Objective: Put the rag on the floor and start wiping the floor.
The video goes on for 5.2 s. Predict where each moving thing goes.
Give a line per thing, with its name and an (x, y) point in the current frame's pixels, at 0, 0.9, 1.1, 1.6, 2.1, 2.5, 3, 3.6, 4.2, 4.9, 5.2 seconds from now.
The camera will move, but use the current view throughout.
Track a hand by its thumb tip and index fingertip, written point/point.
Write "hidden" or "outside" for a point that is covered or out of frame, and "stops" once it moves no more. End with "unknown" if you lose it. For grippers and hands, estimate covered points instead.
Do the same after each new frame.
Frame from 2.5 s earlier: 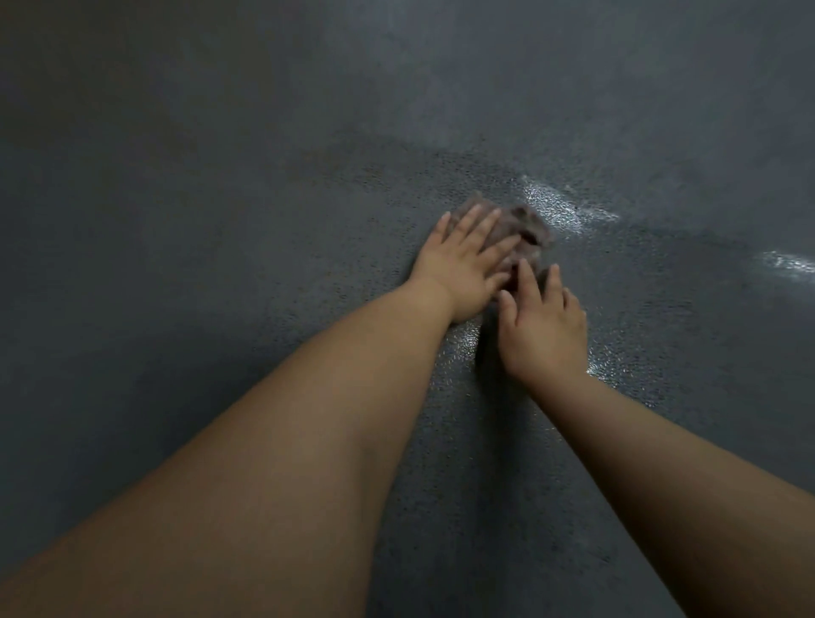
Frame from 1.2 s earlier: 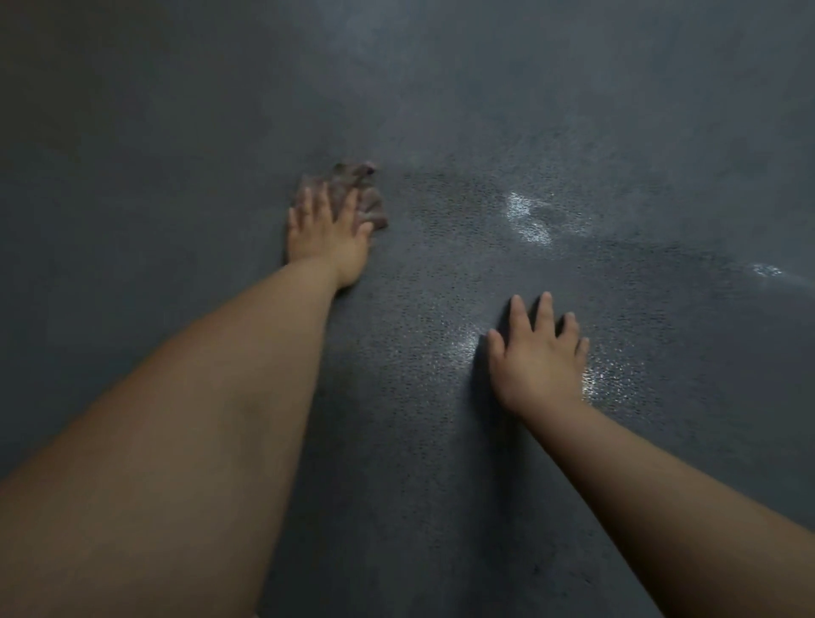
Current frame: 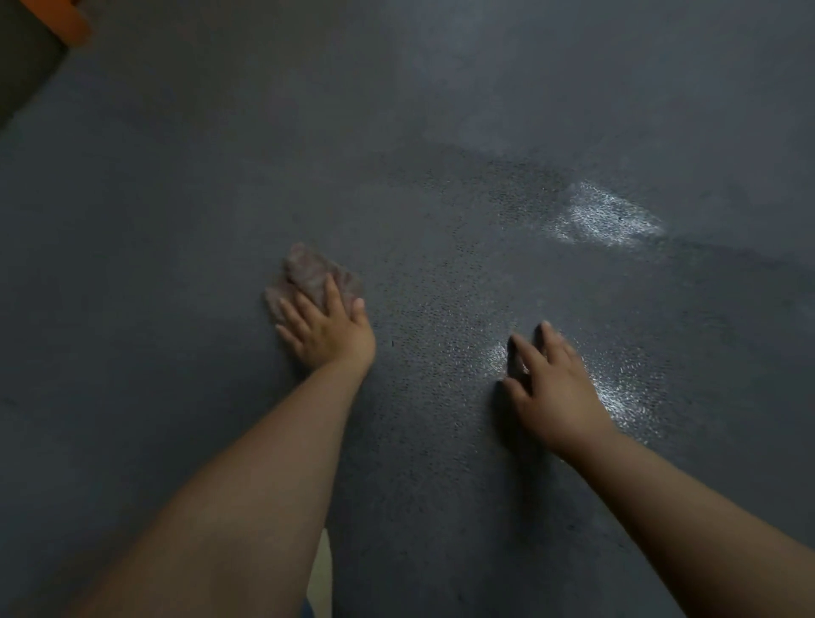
pinkish-brown striped rag: (313, 291) (331, 404) (477, 431) (332, 405) (279, 405) (378, 489) (369, 359) (613, 471) (563, 483) (591, 519) (581, 497)
left hand: (357, 302)/(324, 277) (381, 404)/(335, 385) (508, 494)/(488, 447) (380, 412)/(336, 386) (318, 405)/(274, 384) (440, 519)/(401, 487) (401, 382)/(369, 342) (610, 514)/(610, 480) (460, 432)/(477, 443) (527, 518)/(523, 441) (446, 527)/(438, 411)
right hand: (503, 373)/(515, 325) (529, 455)/(546, 399) (546, 468)/(564, 413) (552, 495)/(565, 435) (553, 500)/(565, 439) (554, 501)/(566, 441) (570, 500)/(565, 445) (652, 493)/(646, 453) (634, 492)/(658, 516) (658, 505)/(656, 484) (508, 532)/(527, 456)

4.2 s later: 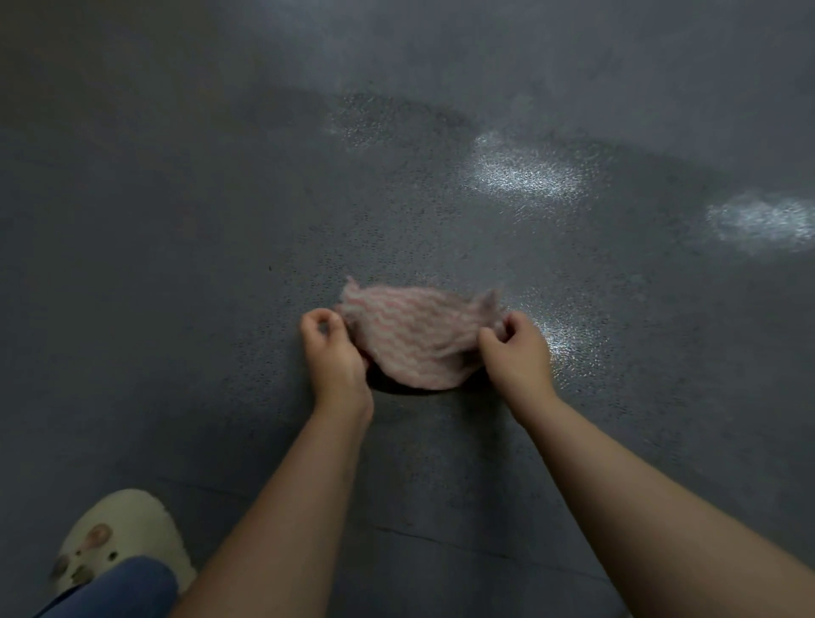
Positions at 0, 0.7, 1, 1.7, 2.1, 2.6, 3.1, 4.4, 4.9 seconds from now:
pinkish-brown striped rag: (420, 335) (453, 362) (449, 352) (394, 221) (371, 404) (506, 250) (444, 424) (668, 311) (568, 413)
left hand: (329, 316)/(339, 316) (404, 377)/(391, 317) (347, 412)/(323, 317) (351, 409)/(305, 308) (291, 406)/(276, 333) (408, 465)/(357, 370) (407, 467)/(358, 370) (535, 490)/(514, 397) (545, 502)/(512, 398)
right hand: (483, 333)/(495, 339) (497, 333)/(496, 320) (391, 393)/(407, 338) (348, 241)/(347, 206) (359, 462)/(338, 439) (466, 276)/(477, 230) (453, 493)/(427, 454) (641, 333)/(644, 290) (564, 483)/(546, 443)

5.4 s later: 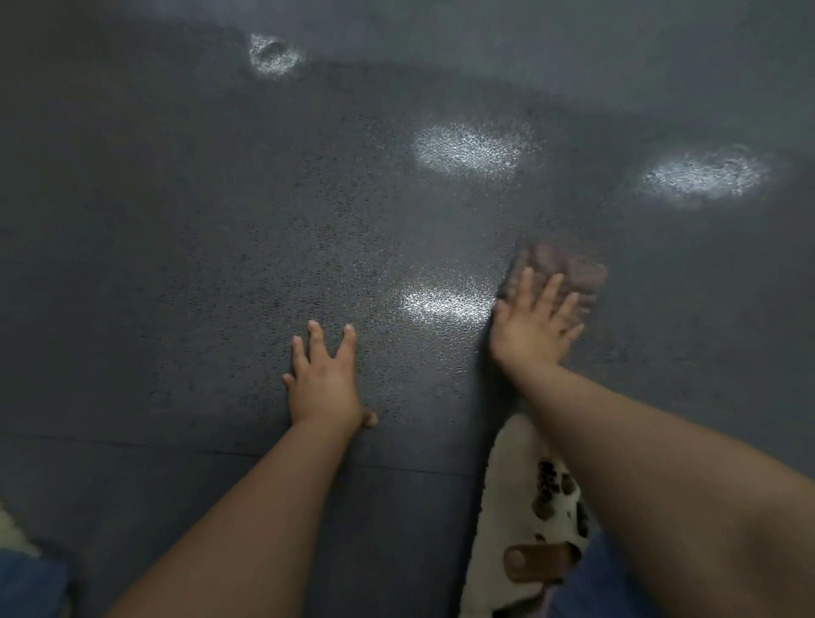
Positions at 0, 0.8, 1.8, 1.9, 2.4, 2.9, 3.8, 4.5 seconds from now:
pinkish-brown striped rag: (554, 285) (549, 308) (546, 306) (539, 300) (549, 290) (687, 303) (479, 325) (441, 408)
left hand: (377, 413)/(346, 318) (439, 418)/(421, 312) (479, 400)/(457, 296) (484, 386)/(463, 290) (489, 374)/(483, 300) (461, 351)/(473, 296) (440, 353)/(391, 304) (404, 365)/(386, 299)
right hand: (499, 300)/(529, 267) (505, 363)/(499, 344) (532, 356)/(540, 322) (521, 333)/(543, 295) (517, 317)/(530, 268) (630, 310)/(661, 281) (490, 359)/(467, 339) (460, 475)/(435, 444)

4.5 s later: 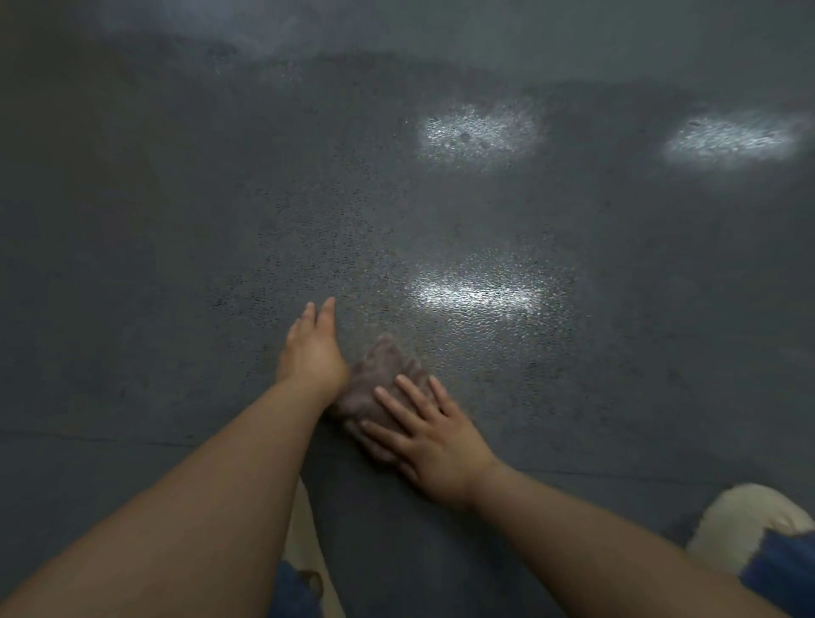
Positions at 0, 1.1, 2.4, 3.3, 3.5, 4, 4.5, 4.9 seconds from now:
pinkish-brown striped rag: (386, 396) (642, 386) (635, 251) (686, 219) outside (751, 308) outside (756, 432)
left hand: (343, 355)/(324, 292) (474, 394)/(490, 330) (584, 347)/(576, 276) (670, 395)/(654, 292) (671, 395)/(654, 291) (672, 395)/(647, 307) (618, 452)/(627, 369) (614, 452)/(625, 370)
right hand: (400, 461)/(382, 432) (628, 426)/(625, 384) (607, 284)/(591, 248) (669, 244)/(657, 213) (807, 250)/(814, 219) (705, 333)/(696, 301) outside (702, 433)/(706, 405)

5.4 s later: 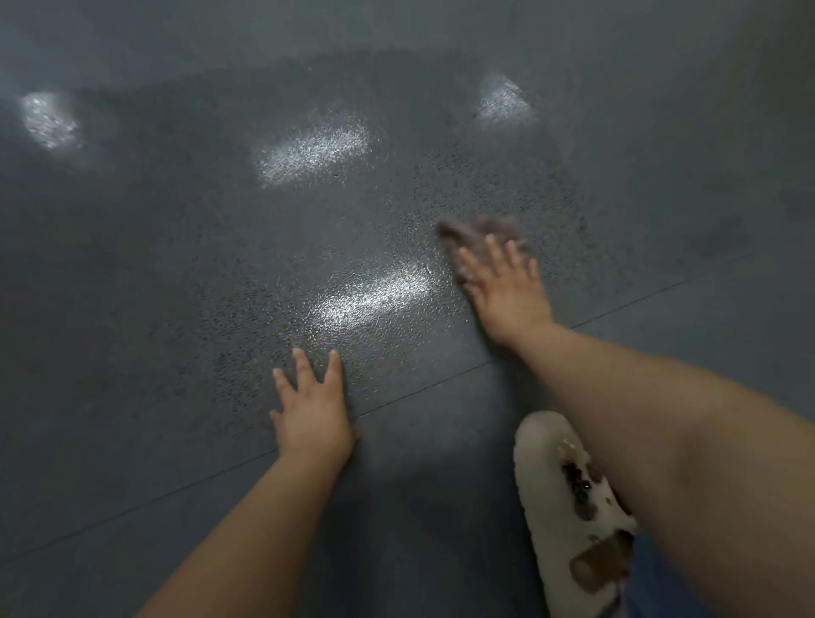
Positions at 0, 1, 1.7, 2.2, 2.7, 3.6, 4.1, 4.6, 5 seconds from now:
pinkish-brown striped rag: (486, 257) (597, 283) (464, 304) (271, 382) (319, 283) (248, 266) (216, 435) (33, 484) (39, 499)
left hand: (339, 412)/(329, 342) (353, 423)/(329, 343) (320, 433)/(315, 347) (210, 511)/(156, 421) (146, 529)/(98, 423) (106, 504)/(86, 421) (119, 507)/(80, 420) outside (104, 492)/(103, 466)
right hand: (469, 278)/(467, 241) (561, 291)/(584, 269) (433, 328)/(437, 292) (239, 434)/(238, 399) (296, 315)/(299, 278) (212, 294)/(219, 259) (211, 487)/(206, 447) outside/(15, 520) (117, 446)/(125, 416)

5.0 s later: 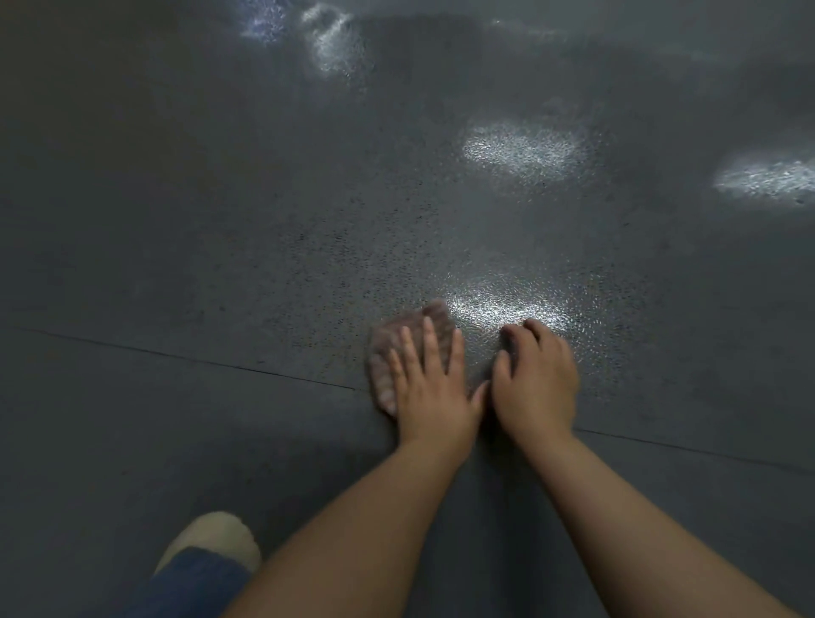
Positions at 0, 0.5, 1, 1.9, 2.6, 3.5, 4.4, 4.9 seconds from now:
pinkish-brown striped rag: (414, 359) (458, 254) (422, 301) (207, 263) (154, 270) (216, 297) (288, 353) (187, 401)
left hand: (482, 387)/(452, 360) (499, 262)/(506, 218) (471, 317)/(477, 271) (249, 260)/(233, 224) (197, 261)/(173, 227) (260, 302)/(246, 256) (334, 358)/(315, 332) (244, 365)/(194, 356)
right hand: (505, 354)/(508, 332) (512, 341)/(533, 308) (492, 338)/(505, 311) (307, 332)/(322, 288) (310, 337)/(323, 290) (315, 337)/(323, 291) (349, 360)/(360, 323) (407, 392)/(411, 349)

